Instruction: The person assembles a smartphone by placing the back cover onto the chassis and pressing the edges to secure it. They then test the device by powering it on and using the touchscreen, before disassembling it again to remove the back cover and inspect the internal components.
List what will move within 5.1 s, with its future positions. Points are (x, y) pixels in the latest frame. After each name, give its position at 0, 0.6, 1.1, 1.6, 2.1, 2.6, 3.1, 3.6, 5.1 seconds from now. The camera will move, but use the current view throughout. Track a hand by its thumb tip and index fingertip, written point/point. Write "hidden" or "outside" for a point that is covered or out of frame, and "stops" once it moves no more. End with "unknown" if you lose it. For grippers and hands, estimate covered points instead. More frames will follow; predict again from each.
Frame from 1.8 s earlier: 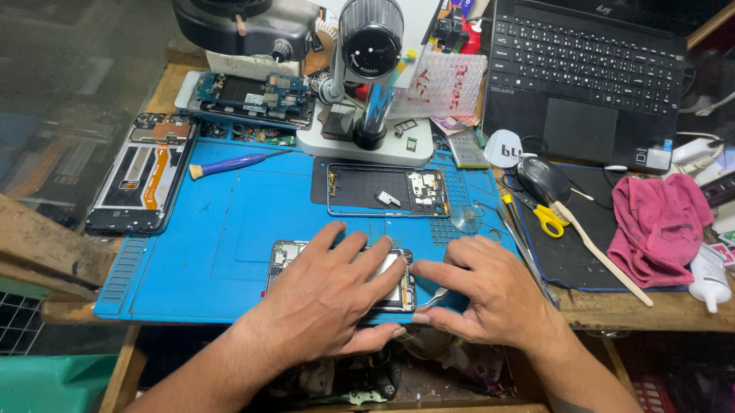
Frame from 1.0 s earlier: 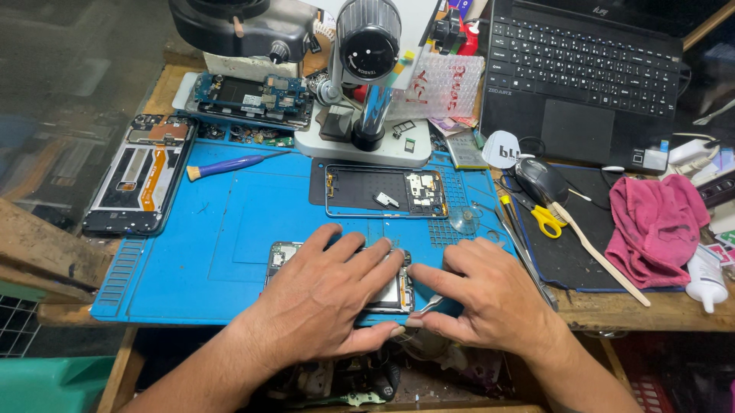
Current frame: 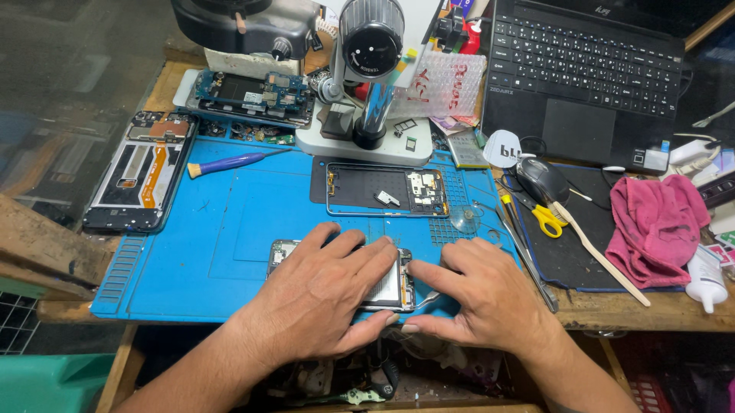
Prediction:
curved metal tweezers: (433, 296) (437, 292) (436, 293) (433, 299) (439, 298) (477, 270) (471, 278) (528, 280) (528, 280)
small silver and black speaker module: (388, 198) (388, 198) (388, 198) (388, 198) (388, 198) (388, 198) (388, 198) (383, 198) (400, 256)
left hand: (389, 318)/(391, 252) (389, 321)/(391, 253) (386, 319)/(392, 251) (386, 320)/(391, 253) (387, 321)/(390, 249) (394, 333)/(400, 256) (320, 256)/(305, 196) (316, 248)/(309, 202) (383, 275)/(395, 260)
right hand: (408, 328)/(417, 269) (416, 332)/(420, 271) (414, 334)/(414, 270) (410, 338)/(412, 274) (414, 339)/(415, 266) (468, 277)/(473, 261) (464, 258)/(465, 234) (392, 206)/(397, 197) (389, 277)/(407, 256)

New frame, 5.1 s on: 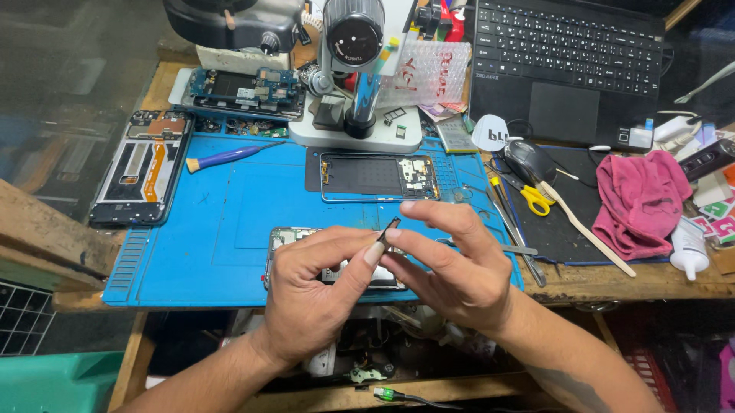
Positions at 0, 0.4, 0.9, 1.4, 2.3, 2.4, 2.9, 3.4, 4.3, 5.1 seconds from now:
small silver and black speaker module: (388, 233) (416, 262) (402, 270) (401, 273) (401, 274) (401, 274) (401, 274) (399, 273) hidden (398, 274)
left hand: (374, 253)/(385, 238) (373, 268)/(377, 240) (364, 293)/(372, 258) (375, 303)/(382, 253) (376, 313)/(390, 262) (376, 313)/(390, 262) (373, 318)/(393, 264) (378, 323)/(391, 277) (389, 327)/(395, 271) (349, 255)/(345, 231)
right hand: (380, 255)/(395, 231) (423, 287)/(422, 251) (411, 294)/(402, 261) (419, 286)/(421, 260) (421, 291)/(414, 273) (421, 291)/(415, 273) (425, 292)/(412, 272) (425, 298)/(405, 263) (431, 259)/(432, 242) (428, 204)/(431, 194)

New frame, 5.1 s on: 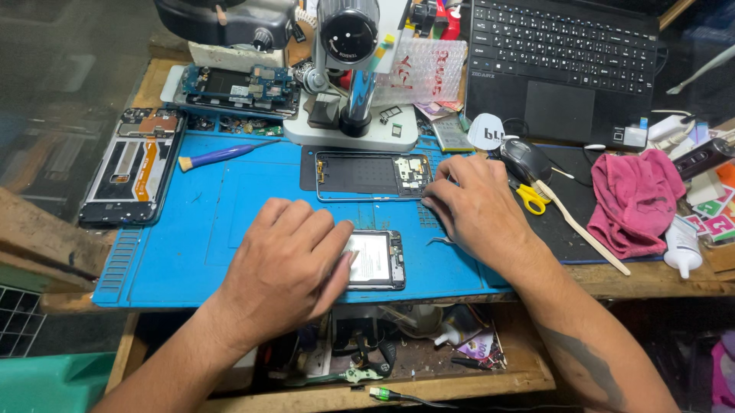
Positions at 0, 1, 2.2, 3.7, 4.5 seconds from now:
blue phone back housing frame: (374, 177) (384, 194) (338, 166) (336, 187) (329, 182)
left hand: (347, 256)/(343, 231) (346, 244)/(345, 184) (352, 262)/(329, 176) (337, 232)/(336, 214) (343, 247)/(347, 219)
right hand: (427, 204)/(430, 194) (450, 225)/(445, 211) (375, 189)/(363, 134) (352, 167)/(348, 144) (349, 165)/(342, 140)

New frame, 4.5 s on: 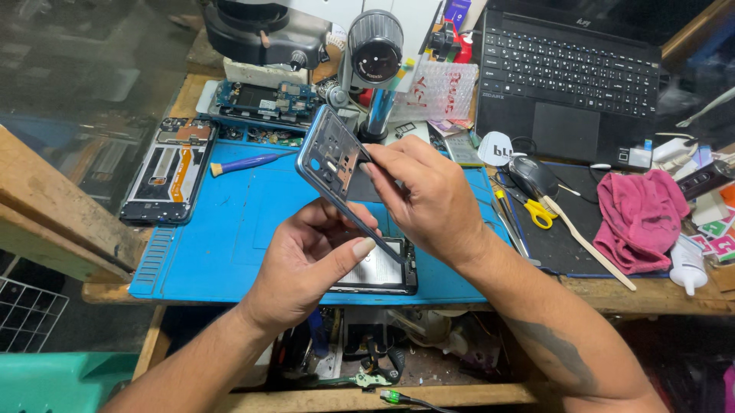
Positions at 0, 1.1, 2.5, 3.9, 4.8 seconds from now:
blue phone back housing frame: (354, 186) (349, 187) (352, 188) (342, 262) (344, 263)
left hand: (363, 248)/(367, 221) (284, 199)/(332, 191) (254, 201)/(328, 187) (296, 299)/(307, 214) (296, 301)/(307, 224)
right hand: (370, 172)/(365, 149) (369, 167)/(363, 145) (380, 172)/(376, 145) (349, 245)/(343, 230) (403, 307)/(391, 233)

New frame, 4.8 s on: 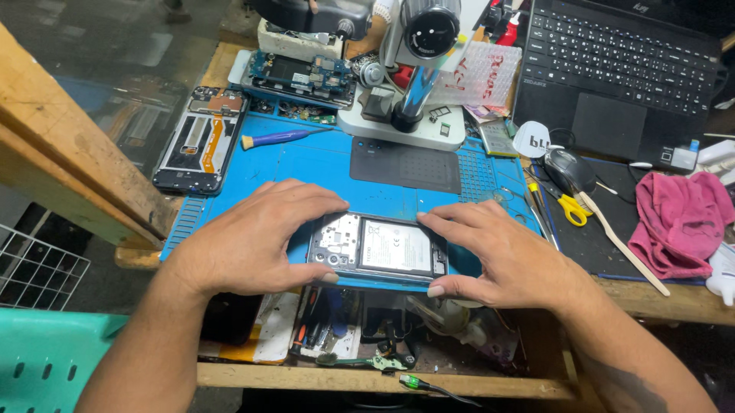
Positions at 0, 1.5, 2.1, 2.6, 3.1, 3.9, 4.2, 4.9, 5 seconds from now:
opened smartphone chassis with white battery: (377, 249) (377, 248) (379, 247) (379, 248) (382, 247) (382, 246) (382, 248) (395, 239) (403, 230)
blue phone back housing frame: (377, 247) (377, 246) (379, 246) (379, 247) (382, 246) (382, 244) (382, 247) (395, 238) (402, 229)
left hand: (328, 281)/(342, 204) (329, 279)/(342, 210) (329, 281)/(344, 210) (331, 282)/(346, 209) (329, 280)/(347, 210) (334, 284)/(358, 205) (335, 283)/(356, 209) (360, 275)/(368, 171) (375, 262)/(367, 155)
right hand: (435, 296)/(425, 220) (442, 293)/(438, 227) (442, 288)/(441, 226) (437, 293)/(438, 228) (382, 288)/(377, 215) (418, 249)/(426, 224) (412, 244)/(425, 224) (399, 290)/(402, 209) (407, 285)/(408, 205)

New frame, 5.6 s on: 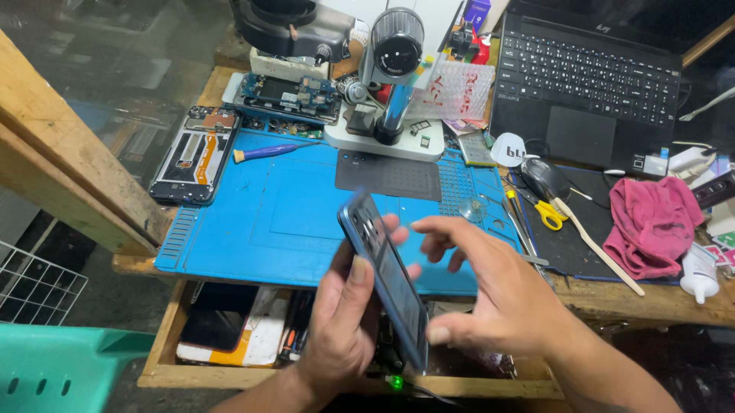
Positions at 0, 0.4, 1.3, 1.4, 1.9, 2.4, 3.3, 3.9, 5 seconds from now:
opened smartphone chassis with white battery: (382, 281) (417, 350) (349, 299) (345, 294) (401, 326) (423, 352) (430, 356) (413, 341) (407, 342)
blue phone back housing frame: (385, 279) (418, 348) (352, 297) (347, 292) (401, 324) (423, 350) (430, 354) (413, 340) (407, 340)
left hand: (357, 261)/(383, 222) (374, 331)/(424, 299) (304, 312)/(349, 257) (302, 310)/(349, 255) (345, 307)/(426, 285) (408, 344)/(425, 295) (399, 318)/(462, 334) (357, 298)/(449, 325) (352, 302)/(435, 316)
right hand: (424, 339)/(422, 226) (414, 369)/(436, 253) (311, 311)/(325, 220) (310, 312)/(324, 216) (429, 239)/(411, 235) (464, 274)/(450, 274) (450, 258)/(433, 265) (536, 375)/(498, 355) outside

